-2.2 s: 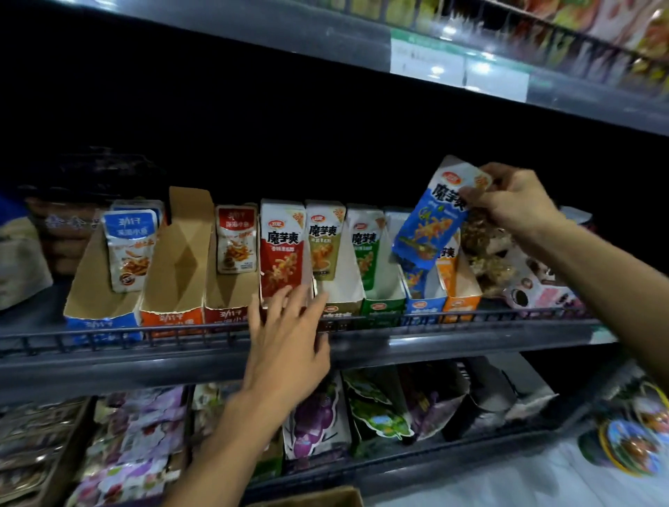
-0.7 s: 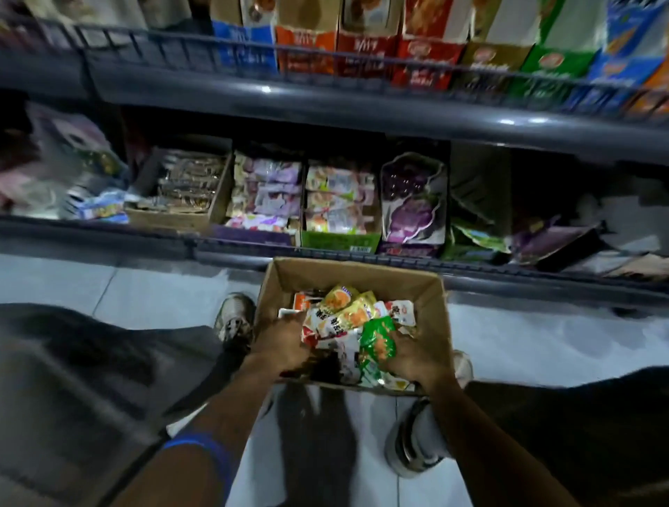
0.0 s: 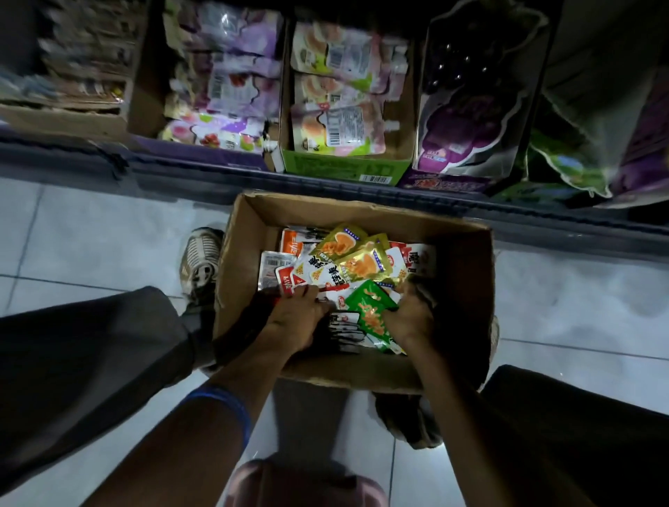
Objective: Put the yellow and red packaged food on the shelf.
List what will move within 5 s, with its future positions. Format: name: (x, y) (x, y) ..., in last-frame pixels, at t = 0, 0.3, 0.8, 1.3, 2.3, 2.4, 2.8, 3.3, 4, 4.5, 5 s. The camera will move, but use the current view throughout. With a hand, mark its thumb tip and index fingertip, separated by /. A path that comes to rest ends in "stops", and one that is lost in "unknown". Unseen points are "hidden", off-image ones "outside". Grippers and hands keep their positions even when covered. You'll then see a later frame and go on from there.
bunch of yellow and red snack packets: hidden hidden (364, 282) (497, 172) hidden hidden hidden hidden hidden hidden hidden
yellow konjac snack packet: hidden hidden (359, 276) (575, 125) hidden hidden hidden hidden hidden hidden hidden
left hand: (307, 332)/(331, 297) (314, 326)/(334, 299) (355, 283)/(358, 255) (668, 136)/(452, 101) unknown
right hand: (385, 313)/(399, 287) (389, 309)/(396, 291) (409, 269)/(377, 267) (543, 174)/(531, 87) unknown

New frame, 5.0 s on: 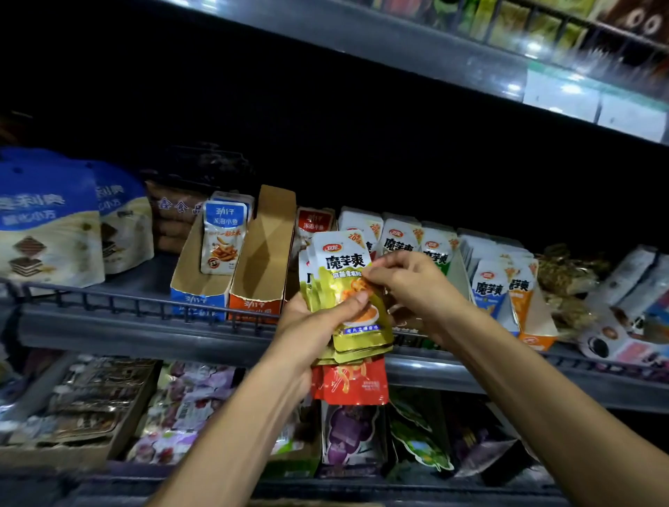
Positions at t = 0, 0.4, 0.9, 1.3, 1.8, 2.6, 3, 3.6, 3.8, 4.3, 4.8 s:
bunch of yellow and red snack packets: (347, 314) (334, 306) (322, 306) (332, 302) (343, 322) (330, 304) (333, 305) (328, 304) (326, 306) (320, 304) (334, 329)
yellow konjac snack packet: (351, 290) (381, 280) (416, 233) (399, 257) (396, 240) hidden hidden hidden hidden hidden hidden
yellow konjac snack packet: hidden (328, 281) (318, 281) (325, 280) (358, 287) (422, 233) (398, 259) (393, 252) hidden hidden hidden
yellow konjac snack packet: hidden hidden hidden hidden hidden (332, 279) (341, 278) (433, 226) (405, 253) (399, 252) (399, 252)
yellow konjac snack packet: hidden hidden hidden hidden hidden hidden hidden (326, 285) (322, 287) (318, 284) (355, 284)
left hand: (371, 299)/(354, 287) (356, 289)/(338, 281) (344, 284)/(327, 284) (351, 283)/(334, 279) (370, 308)/(348, 286) (345, 290)/(326, 278) (351, 291)/(331, 278) (352, 292)/(334, 278) (348, 293)/(330, 278) (344, 289)/(327, 276) (367, 313)/(347, 292)
right hand: (355, 273)/(366, 271) (379, 263)/(383, 266) (425, 230)/(436, 209) (411, 248)/(433, 224) (345, 274)/(373, 260) (425, 240)/(433, 220) (410, 237)/(424, 228) (435, 229)/(442, 214) (409, 254)/(415, 234) (402, 244)/(416, 236) (349, 267)/(360, 272)

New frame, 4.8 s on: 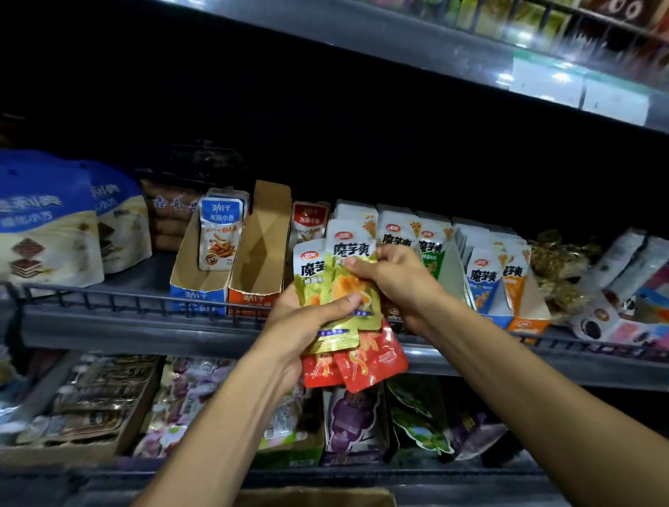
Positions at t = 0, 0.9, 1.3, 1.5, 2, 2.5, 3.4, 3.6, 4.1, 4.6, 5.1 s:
bunch of yellow and red snack packets: (332, 319) (331, 299) (323, 294) (319, 296) (308, 295) (301, 293) (336, 313) (333, 308) (326, 301) (324, 297) (319, 299)
yellow konjac snack packet: (352, 274) (396, 254) (397, 235) (397, 235) hidden hidden hidden hidden hidden hidden hidden
yellow konjac snack packet: (319, 296) (315, 285) (307, 280) (305, 280) (298, 279) (291, 276) (360, 273) (410, 245) (398, 256) (401, 244) (401, 244)
red konjac snack packet: (371, 350) (363, 304) (353, 300) (361, 303) (370, 271) (351, 247) (369, 220) (369, 220) (369, 220) (369, 220) hidden
red konjac snack packet: hidden hidden hidden hidden hidden hidden (337, 315) (335, 313) (327, 306) (324, 297) (363, 271)
left hand: (364, 302)/(344, 282) (353, 296)/(330, 275) (348, 289)/(325, 269) (345, 287)/(327, 270) (336, 288)/(314, 268) (329, 283)/(309, 268) (366, 300)/(346, 277) (358, 296)/(336, 274) (350, 286)/(326, 265) (346, 274)/(334, 264) (337, 292)/(325, 269)
right hand: (346, 258)/(356, 263) (403, 256)/(415, 252) (364, 258)/(371, 261) (347, 299)/(345, 269) (379, 247)/(379, 239) (358, 243)/(366, 225) (359, 254)/(382, 240) (419, 233)/(430, 217) (406, 256)/(423, 248) (332, 310)/(342, 255) (365, 254)/(369, 257)

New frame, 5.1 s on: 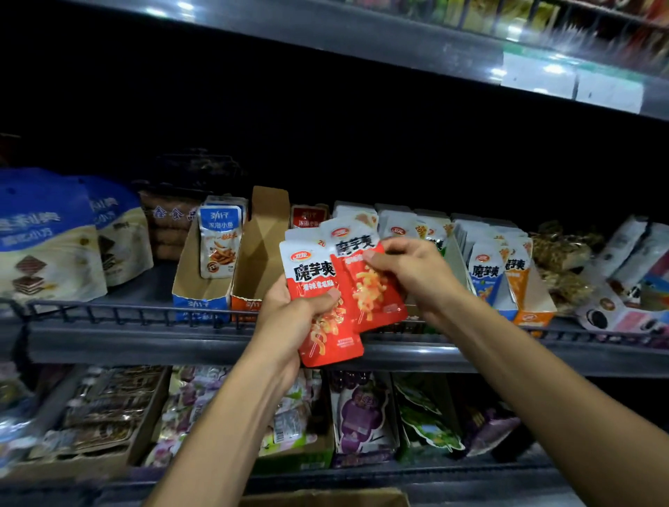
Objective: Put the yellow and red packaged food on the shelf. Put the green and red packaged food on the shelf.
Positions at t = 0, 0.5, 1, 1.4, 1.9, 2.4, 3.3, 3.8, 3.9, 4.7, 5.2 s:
bunch of yellow and red snack packets: (321, 303) (298, 296) (316, 289) hidden hidden hidden hidden hidden hidden hidden hidden
red konjac snack packet: (364, 273) (359, 244) (351, 228) hidden hidden hidden hidden hidden hidden hidden hidden
red konjac snack packet: (321, 303) (299, 300) (317, 287) (380, 223) (355, 254) hidden hidden hidden hidden hidden hidden
red konjac snack packet: hidden hidden hidden (306, 281) (310, 284) (359, 255) (356, 261) stops
left hand: (338, 295)/(325, 272) (315, 287)/(302, 270) (337, 288)/(320, 262) (311, 284)/(309, 261) (308, 293)/(319, 268) (341, 299)/(324, 258) (332, 351)/(314, 288) outside outside outside outside
right hand: (365, 256)/(369, 258) (372, 241)/(377, 238) (330, 260)/(339, 253) (391, 216)/(393, 212) (365, 250)/(374, 248) (368, 246)/(367, 240) (366, 305)/(403, 261) outside outside outside outside

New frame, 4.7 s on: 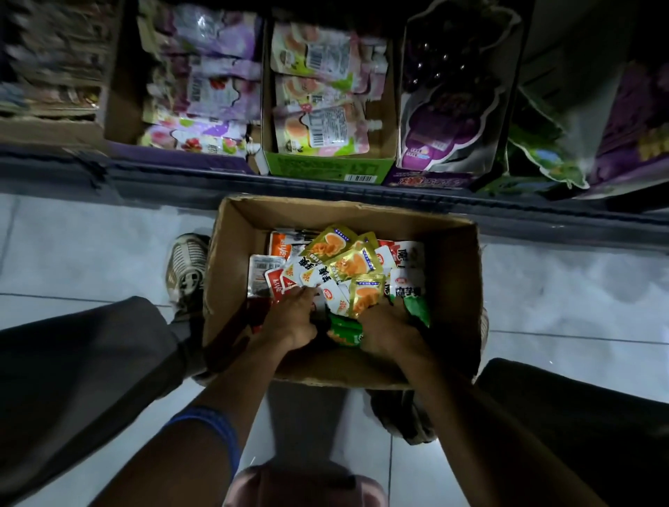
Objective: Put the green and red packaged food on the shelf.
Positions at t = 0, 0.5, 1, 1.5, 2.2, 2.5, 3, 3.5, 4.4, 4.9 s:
bunch of green, red and yellow snack packets: hidden (325, 324) (348, 287) (346, 299) (327, 294) (330, 308) (332, 304) (327, 301) (330, 205) hidden
yellow konjac snack packet: hidden hidden hidden hidden hidden hidden hidden (327, 303) (318, 183) hidden
left hand: (310, 326)/(314, 282) (321, 339)/(329, 307) (354, 316)/(347, 283) (350, 341)/(340, 304) (310, 314)/(302, 309) (290, 338)/(301, 289) (324, 309)/(303, 303) (315, 331)/(307, 286) (369, 188)/(347, 167) unknown
right hand: (365, 336)/(362, 315) (330, 339)/(321, 308) (417, 259)/(374, 252) (359, 289)/(356, 278) (330, 296)/(344, 282) (342, 304)/(349, 277) (339, 294)/(346, 285) (325, 303)/(328, 298) (482, 232)/(424, 217) unknown

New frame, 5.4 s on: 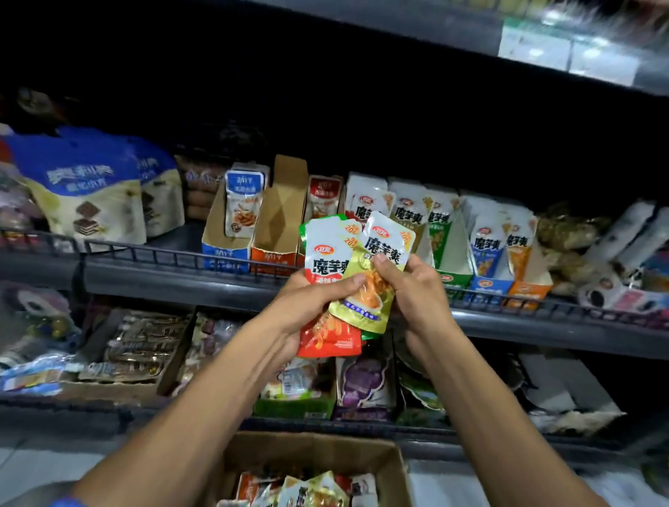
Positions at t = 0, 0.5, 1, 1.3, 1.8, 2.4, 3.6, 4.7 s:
bunch of green, red and yellow snack packets: (330, 284) (317, 248) (329, 253) (337, 258) (343, 264) (302, 238) (309, 245) (350, 254)
yellow konjac snack packet: (373, 272) (428, 196) (404, 222) (405, 213) stops
red konjac snack packet: (330, 287) (311, 241) (322, 242) (336, 247) (376, 250) (372, 207) (363, 199) (363, 199)
green konjac snack packet: hidden hidden hidden hidden (339, 257) (301, 234) (308, 239) (466, 202)
left hand: (365, 282)/(361, 273) (343, 229)/(334, 234) (355, 235)/(344, 238) (366, 241)/(362, 242) (368, 249)/(361, 247) (320, 218)/(310, 226) (329, 227)/(317, 230) (365, 255)/(362, 241)
right hand: (373, 257)/(374, 252) (445, 199)/(440, 187) (416, 213)/(432, 209) (337, 272)/(355, 229) (370, 248)/(377, 246) (381, 213)/(383, 201) (349, 243)/(349, 234) (477, 194)/(504, 159)

